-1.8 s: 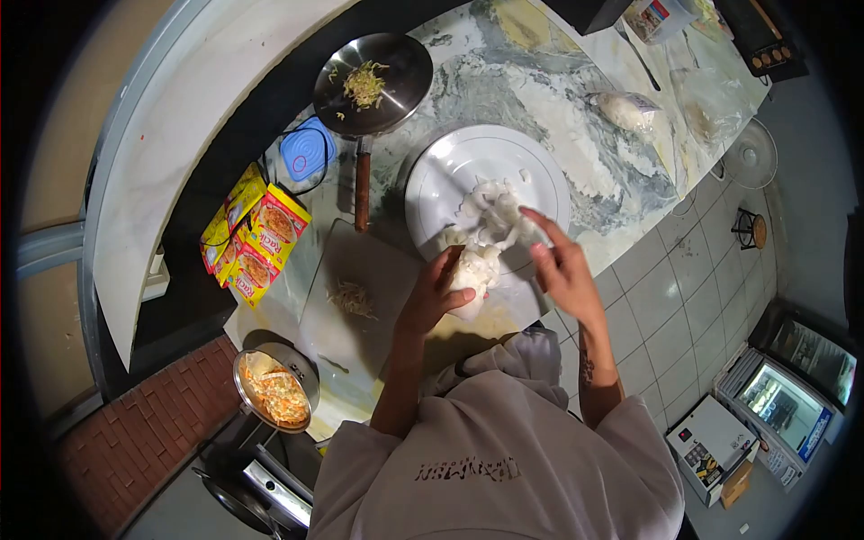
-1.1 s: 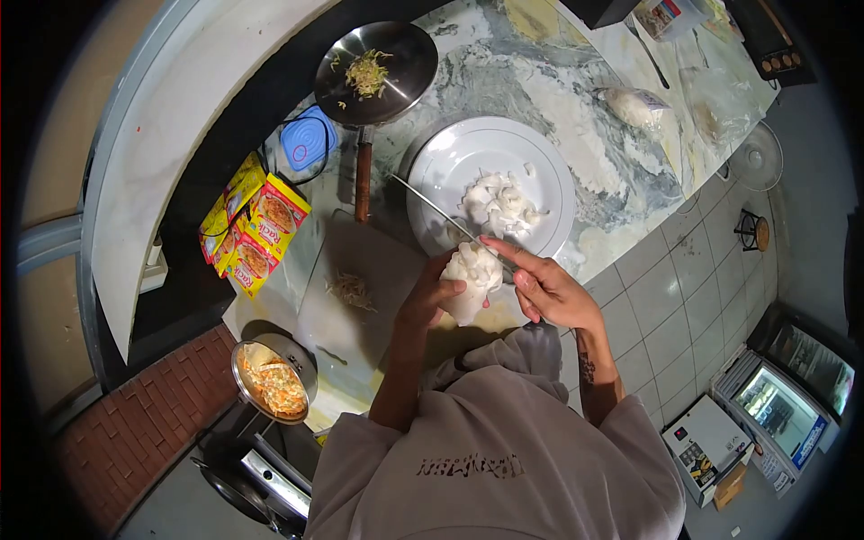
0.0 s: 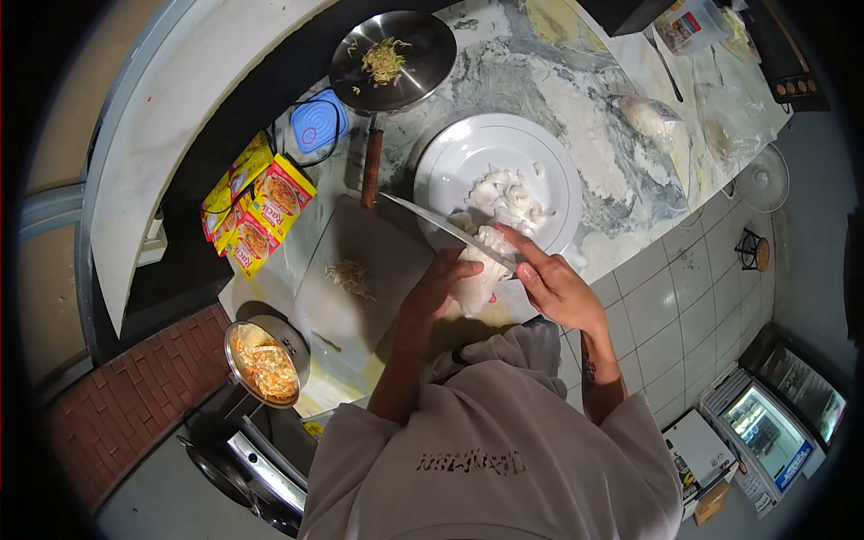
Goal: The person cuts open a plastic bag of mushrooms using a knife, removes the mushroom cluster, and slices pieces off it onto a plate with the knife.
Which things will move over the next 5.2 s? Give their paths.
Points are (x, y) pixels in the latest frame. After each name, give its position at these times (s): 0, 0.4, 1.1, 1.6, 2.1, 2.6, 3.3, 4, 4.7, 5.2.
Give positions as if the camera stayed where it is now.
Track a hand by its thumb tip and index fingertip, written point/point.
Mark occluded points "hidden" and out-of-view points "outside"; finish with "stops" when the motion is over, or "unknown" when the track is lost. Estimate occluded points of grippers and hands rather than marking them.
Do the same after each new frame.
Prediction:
large kitchen knife: (475, 243) (484, 231) (498, 225) (469, 229) (501, 203) (486, 225) (521, 204) (500, 213) (510, 200) (531, 188)
white mushroom cluster: (481, 270) (480, 274) (476, 266) (471, 268) (473, 268) (477, 275) (467, 273) (468, 279) (463, 271) (460, 268)
left hand: (477, 261)/(490, 247) (477, 278)/(488, 250) (475, 267)/(485, 251) (465, 266)/(471, 248) (469, 276)/(477, 238) (478, 283)/(488, 247) (467, 276)/(484, 243) (466, 295)/(488, 253) (464, 280)/(479, 240) (461, 276)/(471, 235)
right hand: (516, 268)/(503, 229) (515, 263)/(509, 238) (521, 250)/(511, 219) (503, 259)/(493, 236) (525, 234)/(512, 216) (521, 238)/(497, 239) (541, 216)/(517, 215) (532, 230)/(508, 234) (537, 220)/(511, 223) (552, 210)/(524, 200)

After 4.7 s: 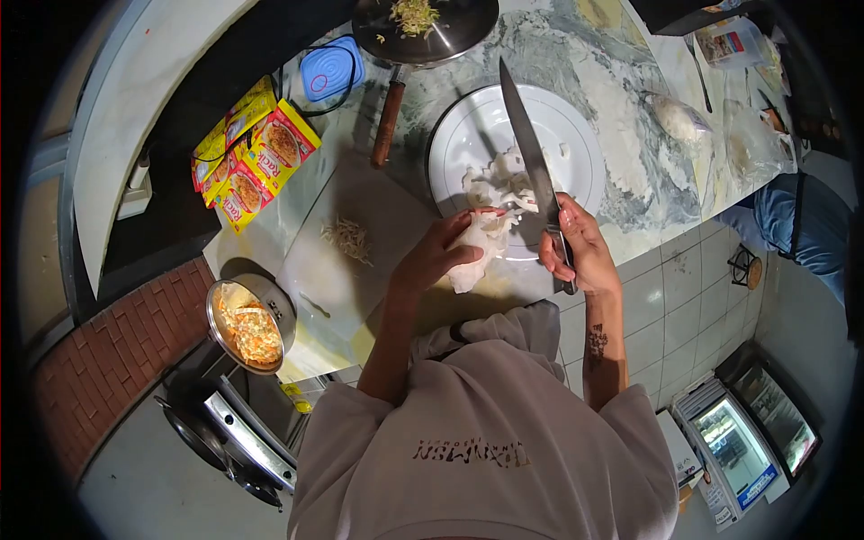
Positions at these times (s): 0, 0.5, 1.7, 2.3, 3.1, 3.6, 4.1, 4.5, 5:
large kitchen knife: (540, 178) (564, 170) (541, 209) (476, 230) (468, 223) (479, 220) (489, 228) (469, 244) (514, 204)
white mushroom cluster: (479, 247) (476, 243) (441, 240) (467, 260) (471, 255) (479, 265) (475, 259) (469, 267) (465, 260)
left hand: (481, 257)/(498, 216) (478, 252)/(490, 209) (449, 245)/(430, 216) (468, 258)/(472, 231) (466, 254)/(464, 216) (466, 251)/(461, 235) (463, 247)/(459, 233) (445, 237)/(473, 252) (444, 245)/(446, 232)
right hand: (567, 205)/(536, 202) (584, 196)/(553, 181) (556, 239)/(547, 223) (499, 268)/(495, 229) (515, 257)/(496, 219) (512, 252)/(490, 236) (525, 257)/(503, 233) (507, 277)/(488, 248) (543, 247)/(519, 233)

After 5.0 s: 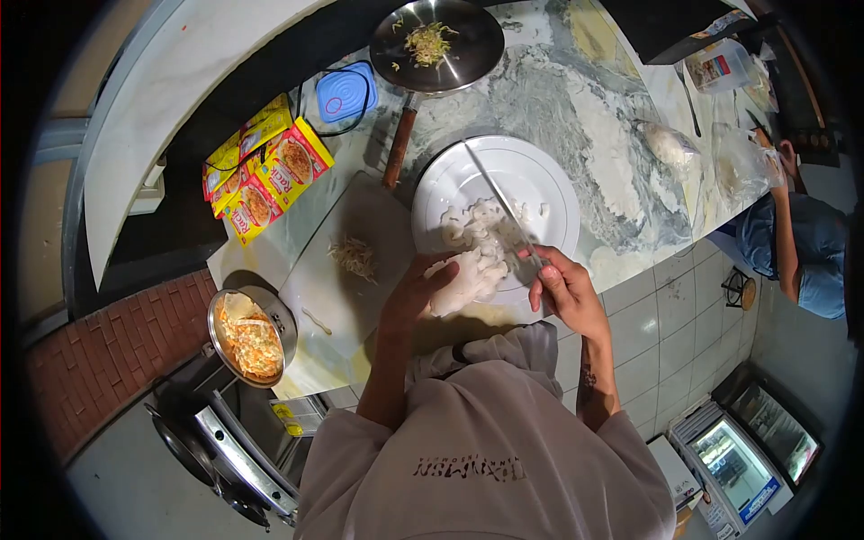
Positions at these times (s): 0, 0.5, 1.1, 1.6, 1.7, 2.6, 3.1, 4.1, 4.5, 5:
large kitchen knife: (516, 224) (485, 255) (511, 226) (511, 229) (509, 228) (547, 228) (567, 223) (533, 221) (550, 218) (497, 238)
white mushroom cluster: (468, 278) (473, 271) (482, 262) (471, 255) (471, 254) (438, 249) (418, 252) (481, 264) (464, 255) (481, 257)
left hand: (449, 263)/(450, 252) (484, 294)/(478, 248) (484, 289)/(479, 236) (461, 253)/(469, 230) (465, 250)/(473, 231) (406, 253)/(443, 221) (369, 246)/(432, 222) (472, 259)/(486, 243) (460, 254)/(467, 236) (478, 255)/(481, 242)
right hand: (542, 263)/(520, 252) (523, 285)/(504, 258) (538, 266)/(514, 256) (538, 266)/(516, 255) (536, 266)/(516, 253) (569, 252)/(536, 254) (586, 233)/(563, 276) (552, 235)/(521, 250) (566, 236)/(529, 238) (521, 269)/(502, 244)

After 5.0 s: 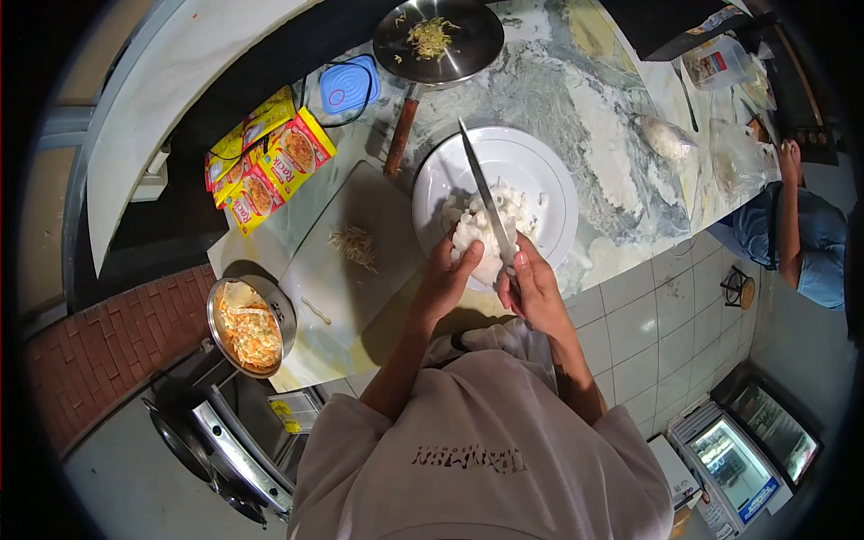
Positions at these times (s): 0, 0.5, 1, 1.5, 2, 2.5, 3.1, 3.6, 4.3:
large kitchen knife: (497, 223) (513, 212) (518, 218) (523, 218) (492, 225) (506, 219) (494, 226) (508, 215) (524, 221)
white mushroom cluster: (481, 243) (472, 238) (451, 227) (463, 230) (471, 241) (466, 234) (479, 240) stops
left hand: (477, 240)/(480, 229) (457, 234)/(475, 224) (431, 230)/(463, 208) (448, 229)/(467, 215) (461, 236)/(476, 233) (433, 232)/(474, 212) (477, 245)/(480, 227) (460, 245)/(477, 223) (443, 236)/(478, 217)
right hand: (520, 253)/(502, 230) (534, 244)/(503, 235) (543, 246)/(511, 240) (536, 245)/(525, 244) (514, 258)/(502, 236) (525, 251)/(501, 234) (517, 259)/(504, 234) (529, 250)/(506, 231) (547, 245)/(509, 256)

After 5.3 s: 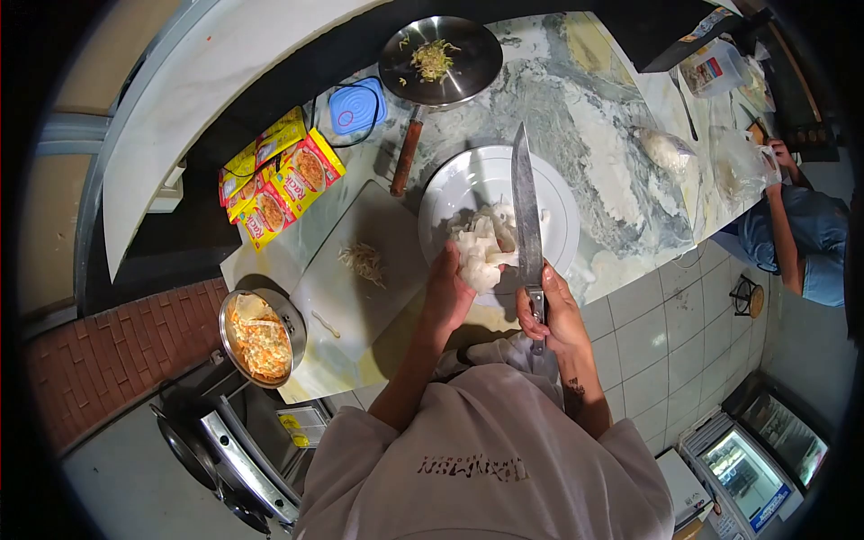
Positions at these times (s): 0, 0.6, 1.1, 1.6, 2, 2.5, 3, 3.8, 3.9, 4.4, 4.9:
large kitchen knife: (529, 239) (540, 241) (519, 250) (522, 239) (527, 242) (525, 242) (527, 242) (539, 240) (540, 241) (551, 235) (533, 233)
white mushroom cluster: (479, 255) (472, 253) (491, 260) (490, 256) (482, 257) (479, 254) (475, 255) (464, 246) (466, 245) (455, 244) (446, 241)
left hand: (449, 242)/(482, 231) (455, 250)/(468, 228) (505, 278)/(488, 237) (504, 277)/(483, 233) (478, 270)/(477, 230) (462, 261)/(471, 225) (449, 257)/(467, 226) (454, 250)/(455, 222) (455, 250)/(453, 223) (448, 250)/(447, 226) (435, 245)/(433, 223)
right hand: (549, 265)/(510, 270) (559, 262)/(531, 281) (544, 271)/(513, 286) (543, 265)/(514, 262) (550, 266)/(520, 266) (548, 268)/(522, 270) (550, 271)/(523, 274) (557, 269)/(531, 272) (559, 270)/(532, 271) (570, 260)/(541, 262) (560, 256)/(537, 256)

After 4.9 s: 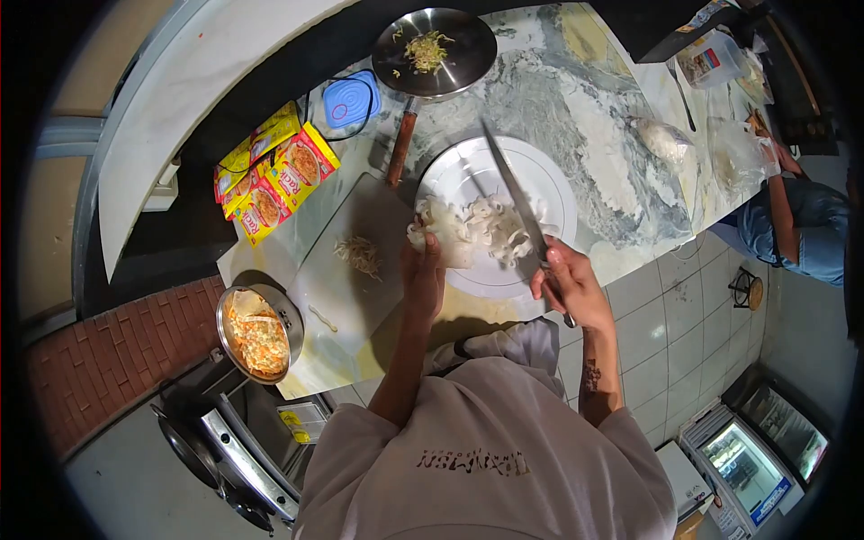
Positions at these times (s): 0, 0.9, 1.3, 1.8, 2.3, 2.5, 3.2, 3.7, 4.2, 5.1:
large kitchen knife: (529, 223) (478, 242) (481, 235) (508, 220) (483, 242) (491, 233) (505, 227) (495, 230) (504, 223) (537, 217)
white mushroom cluster: (441, 232) (453, 238) (456, 244) (462, 240) (466, 248) (469, 247) (470, 243) (473, 247) (475, 251) (444, 232)
left hand: (430, 237)/(429, 214) (438, 236)/(443, 211) (432, 241)/(443, 215) (437, 238)/(450, 214) (453, 237)/(454, 219) (458, 240)/(458, 222) (455, 235)/(458, 220) (452, 238)/(463, 220) (444, 236)/(463, 222) (417, 234)/(437, 215)
right hand: (557, 246)/(534, 246) (501, 268)/(494, 238) (502, 263)/(486, 245) (529, 254)/(509, 240) (510, 268)/(496, 251) (511, 260)/(494, 247) (525, 257)/(508, 244) (514, 258)/(495, 245) (525, 251)/(502, 268) (554, 243)/(529, 240)

